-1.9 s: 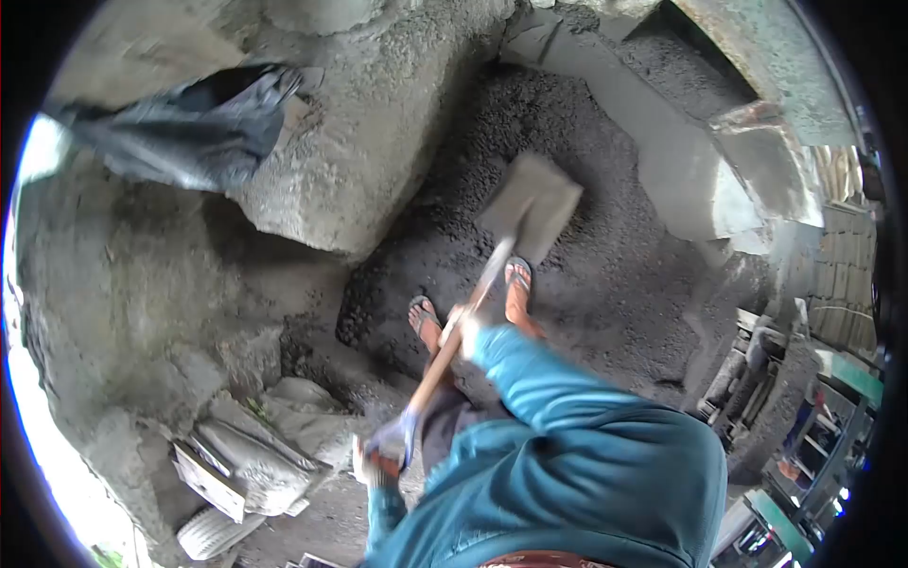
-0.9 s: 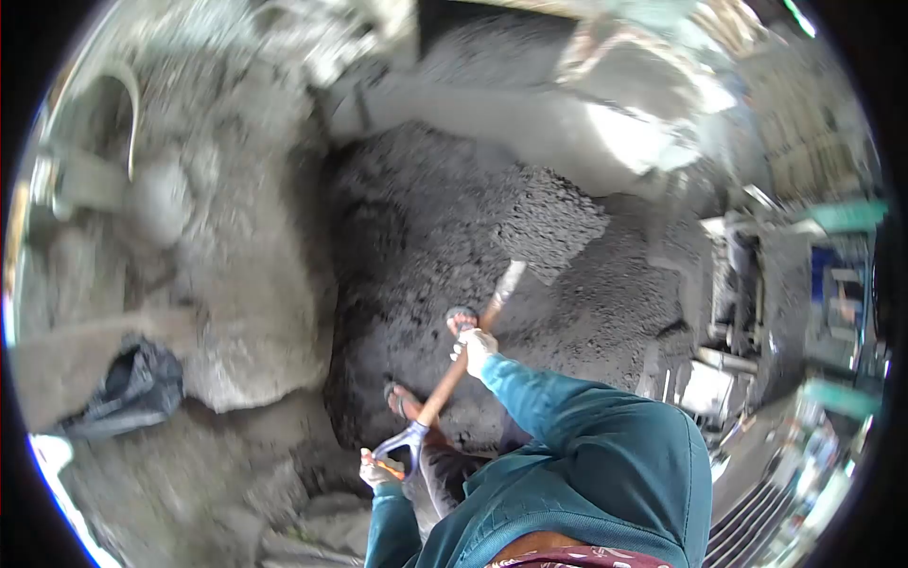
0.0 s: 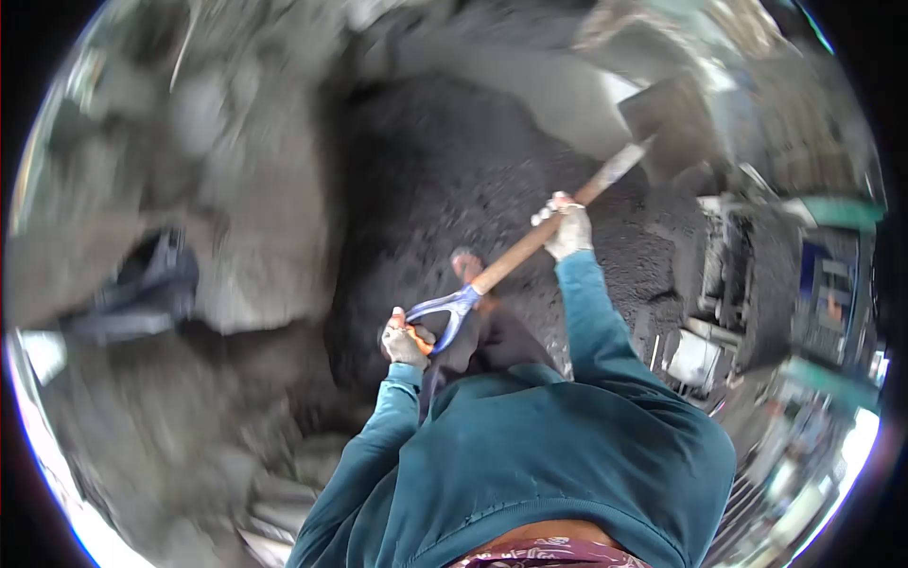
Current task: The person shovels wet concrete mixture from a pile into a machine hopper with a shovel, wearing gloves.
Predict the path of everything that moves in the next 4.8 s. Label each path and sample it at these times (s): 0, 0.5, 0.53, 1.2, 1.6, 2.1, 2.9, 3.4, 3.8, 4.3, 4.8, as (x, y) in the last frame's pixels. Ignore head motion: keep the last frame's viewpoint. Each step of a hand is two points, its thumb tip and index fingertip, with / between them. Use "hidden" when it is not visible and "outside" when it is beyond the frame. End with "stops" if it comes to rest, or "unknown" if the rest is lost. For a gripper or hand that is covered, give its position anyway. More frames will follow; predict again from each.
shovel with wooden shaft and blue D-handle: (560, 220) (366, 365) (364, 350) (429, 279) (642, 225) (781, 296) (452, 337) (438, 300) (485, 306) (774, 247) (777, 330)
left hand: (398, 316)/(410, 321) (346, 491)/(358, 484) (339, 469)/(349, 462) (348, 398)/(355, 400) (449, 246)/(448, 266) (727, 325)/(737, 306) (366, 458)/(379, 457) (381, 390)/(385, 388) (380, 393)/(392, 403) (702, 192)/(680, 203) (688, 349)/(696, 340)
right hand: (555, 204)/(560, 205) (357, 369)/(358, 373) (357, 351)/(356, 354) (417, 280)/(422, 283) (632, 211)/(634, 218) (791, 282)/(789, 276) (440, 338)/(441, 341) (431, 290)/(432, 294) (476, 297)/(478, 300) (773, 227)/(772, 233) (782, 313)/(781, 308)

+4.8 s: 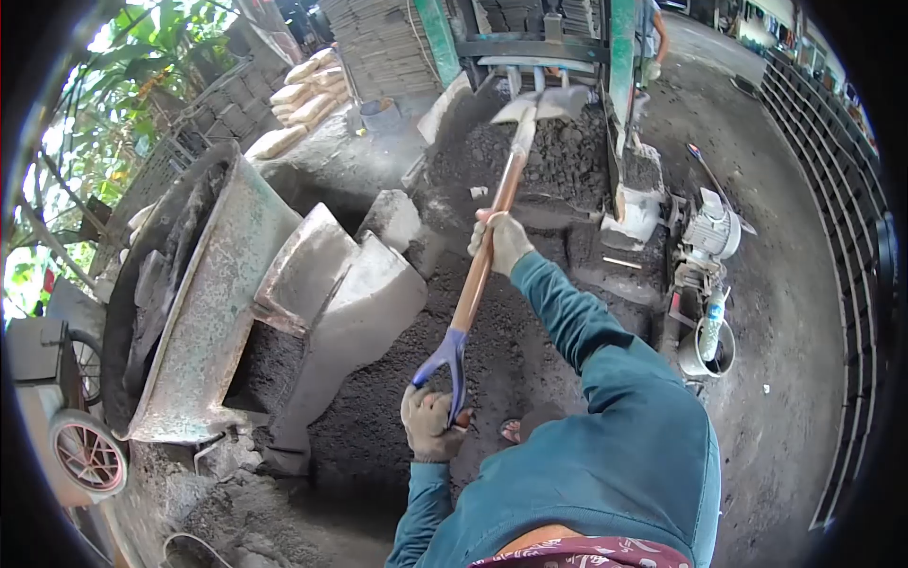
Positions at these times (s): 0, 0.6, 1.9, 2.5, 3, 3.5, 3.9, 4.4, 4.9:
shovel with wooden shaft and blue D-handle: (490, 239) (521, 290) (448, 394) (418, 467) (432, 477) (466, 421) (546, 310) (564, 266) (539, 158)
left hand: (466, 408)/(452, 404) (478, 471)/(464, 473) (414, 386)/(425, 376) (393, 480)/(403, 480) (399, 474)/(407, 476) (427, 394)/(429, 399) (551, 280)/(556, 288) (578, 236)/(576, 237) (550, 138)/(545, 143)
right hand: (483, 215)/(481, 212) (505, 285)/(509, 281) (493, 400)/(483, 390) (454, 372)/(448, 349) (524, 396)/(525, 376) (615, 439)/(620, 431) (630, 480)/(625, 481) (632, 479)/(626, 484) (575, 293)/(572, 296)

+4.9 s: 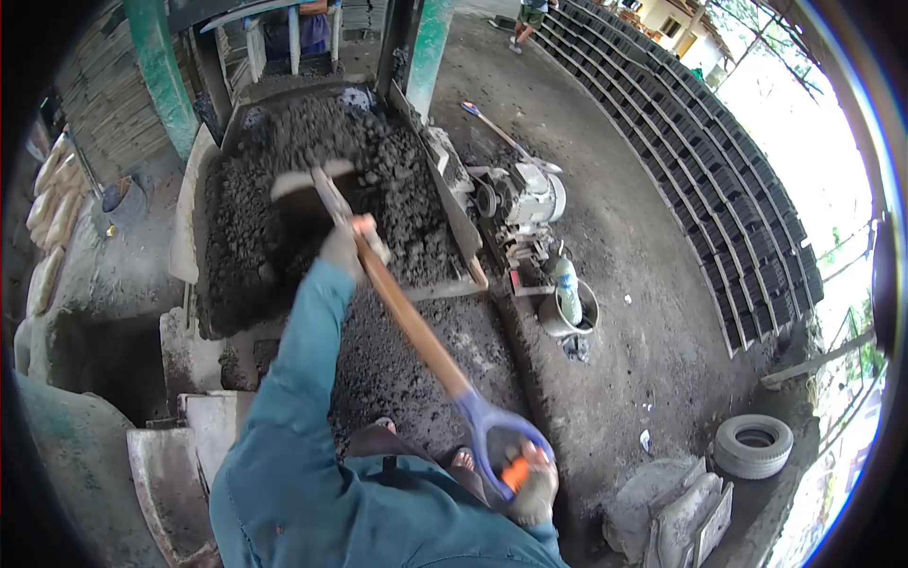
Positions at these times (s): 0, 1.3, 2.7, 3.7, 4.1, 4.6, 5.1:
shovel with wooden shaft and blue D-handle: (380, 277) (504, 429) (578, 434) (410, 385) (465, 528) outside outside
left hand: (370, 219)/(365, 229) (532, 420)/(528, 420) (527, 410)/(595, 398) (436, 388)/(440, 388) (413, 550)/(428, 549) outside outside
right hand: (532, 452)/(524, 449) (609, 546)/(604, 543) unknown

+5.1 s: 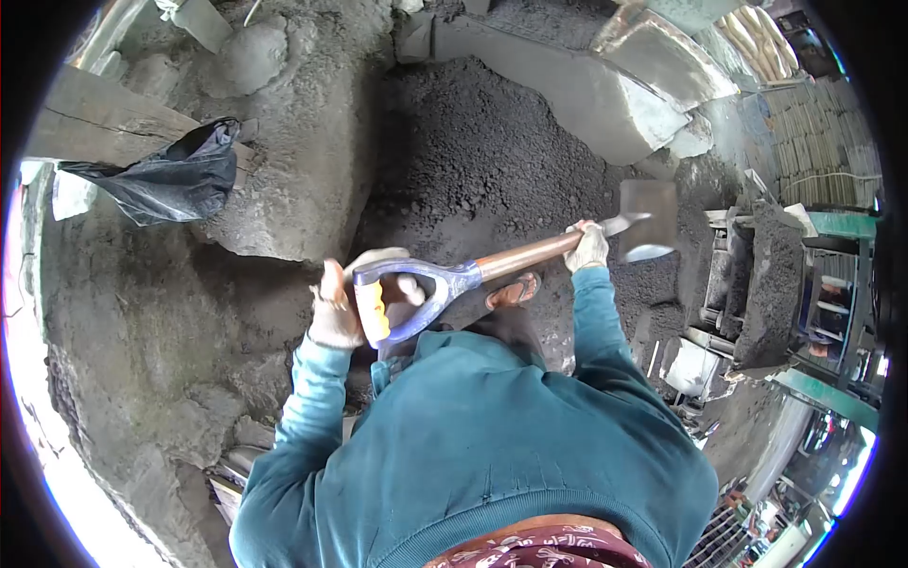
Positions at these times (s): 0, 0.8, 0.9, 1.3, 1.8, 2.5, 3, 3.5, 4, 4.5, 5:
shovel with wooden shaft and blue D-handle: (536, 251) (381, 215) (420, 183) (481, 204) (743, 186) (441, 259) (422, 227) (486, 222) (758, 171) (738, 257) (585, 137)
left hand: (343, 253)/(408, 258) (318, 270)/(329, 275) (329, 242)/(339, 249) (357, 262)/(377, 275) (666, 181)/(658, 170) (344, 350)/(357, 348) (359, 315)/(373, 315) (376, 299)/(397, 310) (674, 124)/(658, 120) (622, 237)/(627, 227) (520, 197)/(516, 146)
right hand: (582, 222)/(584, 222) (376, 213)/(376, 215) (417, 173)/(418, 176) (484, 191)/(484, 195) (765, 199)/(761, 195) (448, 238)/(448, 241) (416, 223)/(417, 226) (486, 209)/(488, 212) (766, 174)/(765, 174) (751, 257)/(749, 254) (586, 131)/(584, 136)

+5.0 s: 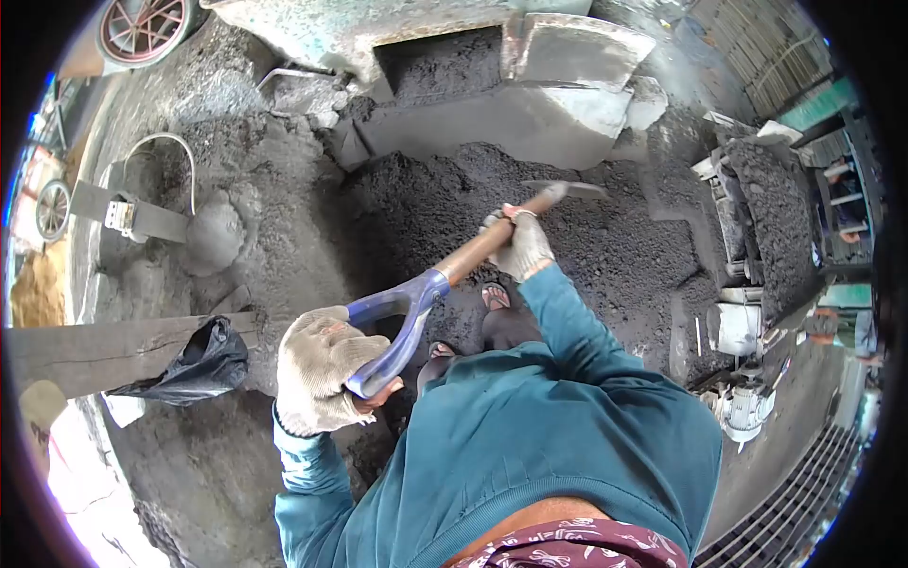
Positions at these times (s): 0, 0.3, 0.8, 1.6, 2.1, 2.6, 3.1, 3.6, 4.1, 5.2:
shovel with wooden shaft and blue D-handle: (482, 244) (448, 141) (501, 215) (501, 335) (605, 366) (616, 387) (607, 288) (567, 305) (753, 321) (627, 302)
left hand: (400, 386)/(379, 350) (450, 231)/(422, 178) (519, 293)/(515, 286) (491, 305)/(489, 314) (586, 344)/(585, 348) (615, 401)/(615, 405) (602, 286)/(602, 288) (560, 309)/(559, 314) (760, 337)/(754, 334) (621, 285)/(622, 295)
right hand: (505, 206)/(506, 209) (459, 129)/(456, 133) (487, 229)/(489, 235) (636, 424)/(633, 378) (658, 440)/(664, 431) (634, 484)/(635, 483) (632, 357)/(634, 355) (580, 415)/(578, 415) (674, 441)/(669, 441) (642, 413)/(643, 414)

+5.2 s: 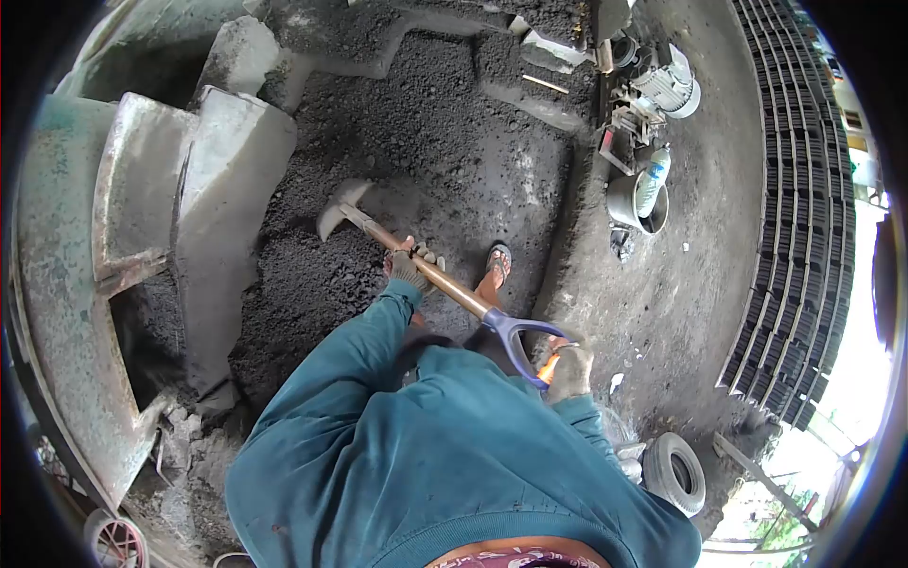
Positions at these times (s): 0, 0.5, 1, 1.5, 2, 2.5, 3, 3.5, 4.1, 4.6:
shovel with wooden shaft and blue D-handle: (423, 267) (456, 246) (484, 255) (498, 246) (546, 358) (452, 385) (410, 440) (401, 428) (434, 388) (491, 258)
left hand: (408, 237)/(418, 247) (469, 241)/(467, 245) (500, 255)/(498, 256) (510, 258)/(503, 262) (544, 345)/(544, 350) (439, 354)/(445, 355) (374, 396)/(379, 397) (370, 388)/(379, 386) (389, 360)/(402, 365) (508, 250)/(513, 258)
right hand: (554, 340)/(559, 328) (540, 313)/(553, 297) (553, 341)/(563, 329) (532, 352)/(543, 342) (588, 411)/(607, 392) (518, 468)/(521, 436) (481, 505)/(477, 475) (474, 488)/(460, 460) (585, 354)/(578, 321) (598, 322)/(599, 321)

